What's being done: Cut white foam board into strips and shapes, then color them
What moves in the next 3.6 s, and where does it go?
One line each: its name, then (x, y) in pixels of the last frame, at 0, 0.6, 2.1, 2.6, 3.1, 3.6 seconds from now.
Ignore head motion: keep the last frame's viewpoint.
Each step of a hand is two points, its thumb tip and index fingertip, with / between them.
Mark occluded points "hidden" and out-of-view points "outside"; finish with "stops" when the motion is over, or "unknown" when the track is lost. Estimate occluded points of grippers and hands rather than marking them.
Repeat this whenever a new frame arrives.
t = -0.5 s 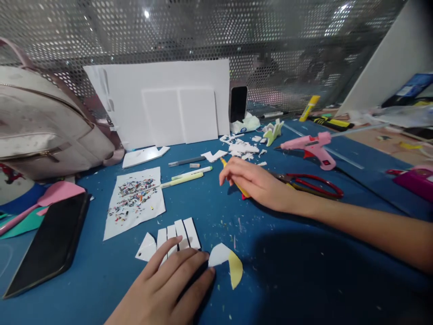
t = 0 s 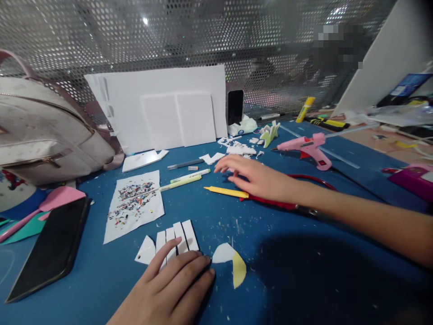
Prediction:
pink marker: (244, 172) (243, 170) hidden (236, 166) (222, 202) (226, 218)
small translucent pink marker cap: hidden (228, 167) hidden (231, 177) stops
left hand: (202, 295)/(216, 273) (203, 302)/(215, 282) unknown
right hand: (232, 178)/(218, 175) (242, 172)/(242, 172) (231, 171)/(232, 171) (244, 170)/(227, 157) (222, 208)/(207, 207) (221, 226)/(219, 239)

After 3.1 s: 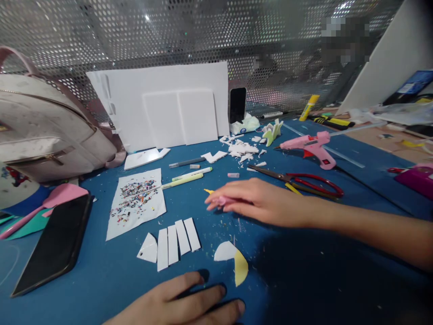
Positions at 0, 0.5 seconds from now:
pink marker: (225, 200) (229, 216)
right hand: (224, 207)/(209, 205) (223, 225)/(221, 237)

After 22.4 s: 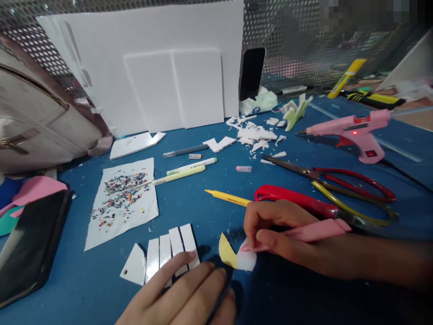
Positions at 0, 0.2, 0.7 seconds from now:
right hand: (250, 235)/(257, 246) (250, 236)/(255, 245) (250, 253)/(268, 250)

